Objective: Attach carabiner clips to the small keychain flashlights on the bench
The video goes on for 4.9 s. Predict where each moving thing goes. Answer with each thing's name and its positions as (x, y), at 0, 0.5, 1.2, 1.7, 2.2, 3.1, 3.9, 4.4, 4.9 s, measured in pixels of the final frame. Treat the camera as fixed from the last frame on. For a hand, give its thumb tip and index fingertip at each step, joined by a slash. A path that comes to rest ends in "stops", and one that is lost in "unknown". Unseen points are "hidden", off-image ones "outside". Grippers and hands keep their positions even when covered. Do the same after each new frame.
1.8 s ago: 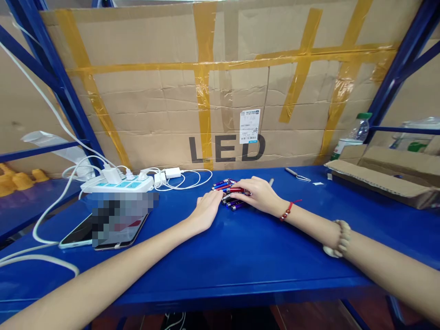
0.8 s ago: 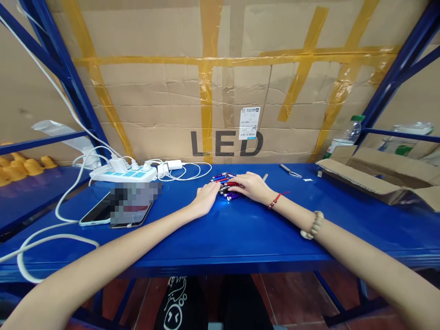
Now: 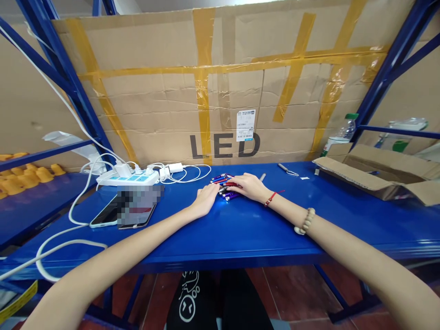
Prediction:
left hand: (218, 189)/(225, 192) (216, 184)/(223, 189) (216, 175)/(224, 180) (212, 173)/(220, 174) (205, 170)/(218, 175) stops

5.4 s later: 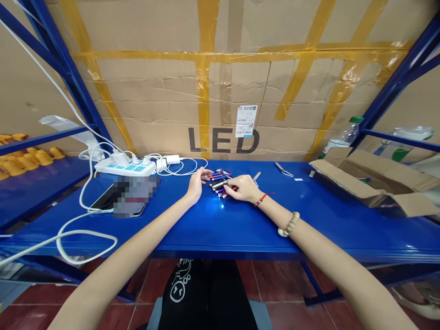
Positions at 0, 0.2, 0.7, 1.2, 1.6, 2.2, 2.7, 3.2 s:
red keychain flashlight: (232, 187) (232, 188) (227, 182) stops
right hand: (224, 185)/(233, 194) (224, 188)/(234, 195) (221, 184)/(227, 185) (219, 185)/(222, 184) (219, 186)/(223, 185) (220, 186)/(220, 184) stops

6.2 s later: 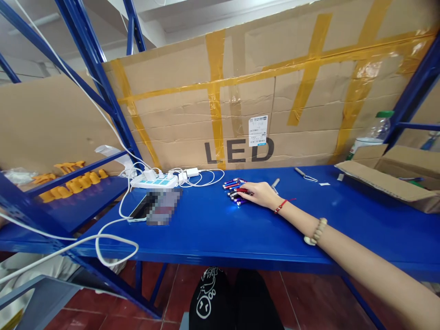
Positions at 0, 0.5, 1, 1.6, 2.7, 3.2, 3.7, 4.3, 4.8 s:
right hand: (238, 193)/(237, 190) (238, 193)/(238, 191) (240, 191)/(238, 190) (238, 192)/(235, 186) (239, 190)/(236, 187) (238, 193)/(244, 192) (239, 191)/(238, 190) (242, 189)/(247, 195) (241, 190)/(240, 188)

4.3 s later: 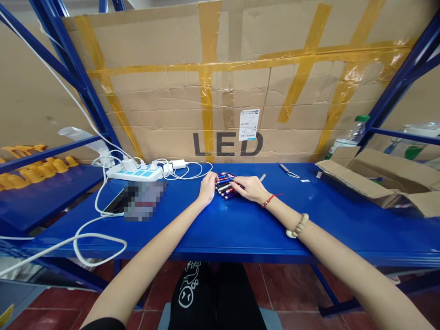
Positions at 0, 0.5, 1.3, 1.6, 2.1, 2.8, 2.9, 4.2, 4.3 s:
red keychain flashlight: (237, 185) (232, 183) (236, 183) (240, 188) (235, 184) (240, 186) (240, 188) (221, 204) (221, 204)
right hand: (230, 183)/(235, 189) (228, 184)/(228, 182) (231, 181)/(230, 183) (232, 187)/(242, 195) (229, 184)/(230, 183) (230, 187)/(236, 191) (229, 191)/(237, 194) (232, 194)/(232, 192) (232, 193)/(232, 191)

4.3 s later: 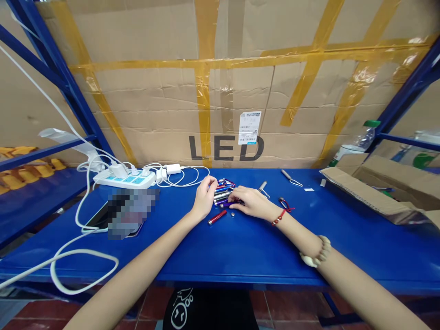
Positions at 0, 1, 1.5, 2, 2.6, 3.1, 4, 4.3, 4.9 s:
red keychain flashlight: (218, 217) (218, 217) (218, 217) (218, 217) (218, 217) (218, 217) (222, 200) (221, 194) (219, 186)
small silver button battery: (232, 214) (232, 214) (232, 214) (232, 214) (232, 214) (232, 214) (229, 212) (229, 211) (232, 189)
left hand: (216, 181)/(218, 186) (215, 182)/(219, 185) (215, 181)/(219, 185) (215, 182)/(219, 185) (216, 182)/(219, 185) (225, 189)/(218, 202) (226, 203)/(227, 198) (225, 197)/(227, 193) (222, 188)/(227, 184)
right hand: (230, 205)/(230, 203) (230, 200)/(225, 196) (230, 200)/(226, 194) (231, 198)/(226, 191) (231, 196)/(228, 192) (228, 206)/(224, 203) (231, 216)/(229, 210) (231, 212)/(230, 212) (233, 193)/(231, 193)

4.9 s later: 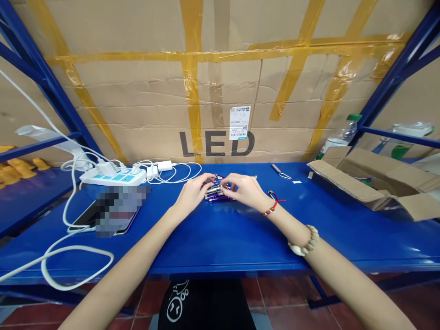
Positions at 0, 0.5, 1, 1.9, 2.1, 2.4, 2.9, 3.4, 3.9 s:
red keychain flashlight: (210, 182) (208, 176) (214, 184) (212, 181) (214, 183) (216, 182) (216, 183) (216, 184) (218, 187)
small silver button battery: (222, 184) (232, 167) (226, 173) hidden hidden hidden hidden hidden hidden
small silver button battery: hidden (251, 200) (251, 200) (251, 200) (251, 200) (249, 200) (241, 197) (238, 196) (224, 185)
left hand: (212, 183)/(217, 178) (211, 177)/(213, 174) (218, 183)/(222, 174) (214, 181)/(219, 177) (217, 183)/(222, 179) (218, 183)/(225, 179) (218, 183)/(225, 179) (220, 185)/(225, 181) (221, 187)/(227, 182)
right hand: (223, 187)/(221, 187) (235, 169)/(233, 168) (229, 173)/(226, 174) (235, 189)/(238, 187) (251, 203)/(249, 197) (251, 202)/(249, 200) (242, 197)/(243, 197) (237, 196)/(239, 195) (222, 187)/(226, 189)

